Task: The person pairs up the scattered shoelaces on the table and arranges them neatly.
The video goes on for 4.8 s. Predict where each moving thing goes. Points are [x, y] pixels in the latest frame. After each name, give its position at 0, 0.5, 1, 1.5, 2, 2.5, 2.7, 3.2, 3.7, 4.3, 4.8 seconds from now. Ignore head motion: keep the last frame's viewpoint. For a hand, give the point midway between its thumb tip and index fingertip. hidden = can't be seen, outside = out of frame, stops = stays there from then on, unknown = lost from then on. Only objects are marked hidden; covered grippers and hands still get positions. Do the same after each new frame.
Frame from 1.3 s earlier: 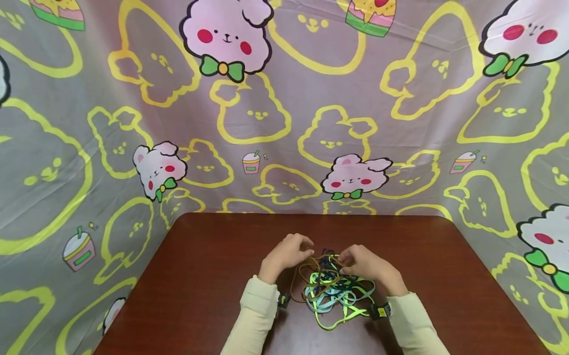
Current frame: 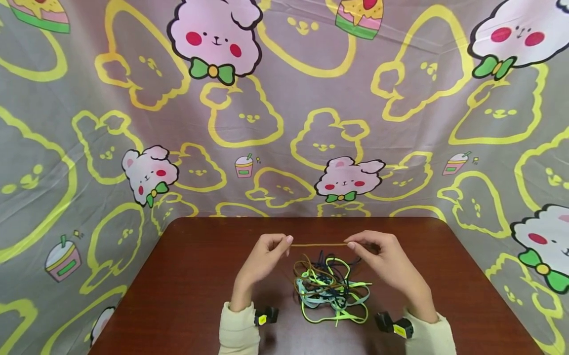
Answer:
brown shoelace: [318, 245] [321, 243] [316, 235] [317, 237] [314, 230] [313, 229] [312, 230] [307, 230] [305, 228] [303, 233] [302, 234]
left hand: [289, 249] [280, 247] [257, 237] [259, 242] [250, 231] [241, 227] [233, 228] [213, 226] [204, 226] [197, 230] [187, 232]
right hand: [348, 246] [360, 242] [371, 239] [379, 237] [378, 234] [388, 231] [393, 231] [401, 230] [405, 229] [413, 231] [421, 231]

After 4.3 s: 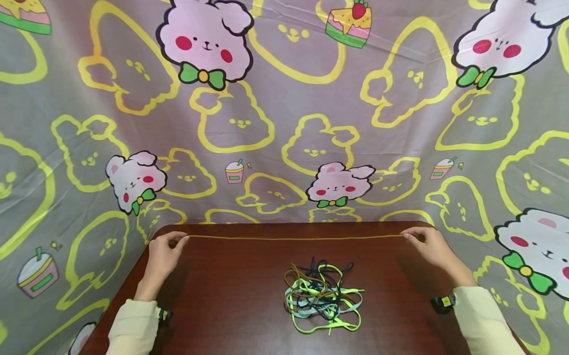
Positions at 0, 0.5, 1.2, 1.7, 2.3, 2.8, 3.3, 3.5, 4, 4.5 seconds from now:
left hand: [185, 237] [175, 240] [167, 244] [162, 248] [165, 244] [167, 246] [170, 246] [171, 249] [173, 249] [191, 233]
right hand: [403, 235] [411, 234] [427, 240] [435, 249] [433, 248] [429, 242] [426, 243] [426, 243] [424, 244] [397, 224]

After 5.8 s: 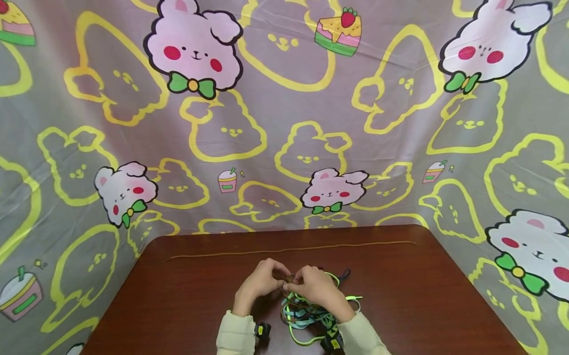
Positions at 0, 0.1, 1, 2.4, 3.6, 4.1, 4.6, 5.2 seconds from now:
brown shoelace: [290, 282] [289, 284] [299, 262] [308, 245] [306, 245] [303, 246] [299, 247] [297, 244]
left hand: [288, 282] [288, 282] [295, 262] [253, 235] [217, 232] [209, 233] [203, 233] [193, 235]
right hand: [290, 292] [290, 294] [303, 269] [336, 255] [348, 257] [351, 259] [354, 260] [360, 256]

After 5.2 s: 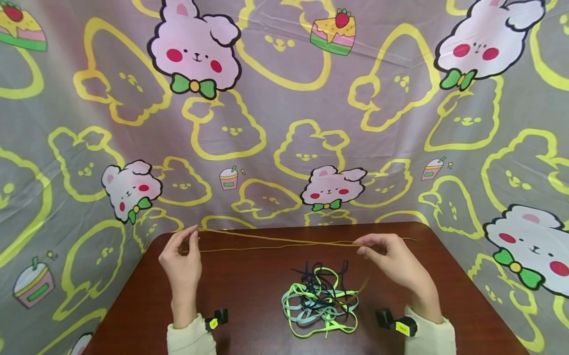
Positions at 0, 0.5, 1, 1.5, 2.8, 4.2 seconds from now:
brown shoelace: [297, 241] [295, 237] [291, 234] [283, 234] [283, 245] [288, 255]
left hand: [195, 230] [196, 230] [191, 231] [175, 235] [155, 246] [139, 260]
right hand: [356, 250] [363, 245] [371, 235] [380, 231] [408, 241] [442, 252]

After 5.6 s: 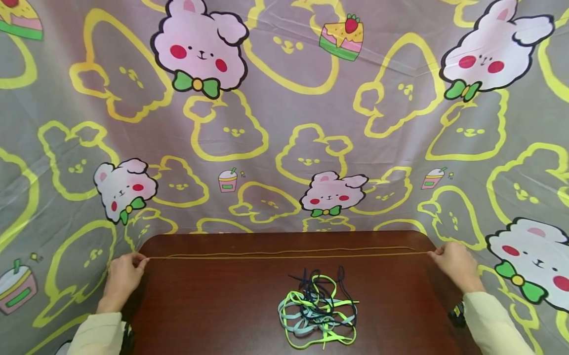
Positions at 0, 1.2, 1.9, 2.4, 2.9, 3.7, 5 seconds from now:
dark navy shoelace: [316, 284] [316, 284] [316, 284] [316, 284] [316, 284] [316, 284] [318, 258]
left hand: [143, 262] [157, 266] [159, 263] [161, 262] [161, 254] [272, 259] [315, 269]
right hand: [433, 259] [426, 260] [422, 254] [418, 253] unknown

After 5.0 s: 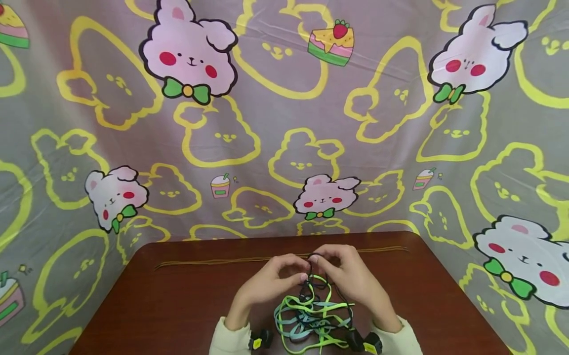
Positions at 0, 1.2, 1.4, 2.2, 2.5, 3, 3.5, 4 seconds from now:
dark navy shoelace: [312, 262] [313, 249] [314, 245] [309, 235] [307, 234] [304, 234] [302, 233] [298, 234]
left hand: [309, 274] [274, 257] [271, 254] [245, 237] [235, 233] [220, 231] [207, 230] [199, 228]
right hand: [310, 263] [349, 247] [353, 245] [367, 242] [368, 241] [372, 240] stops

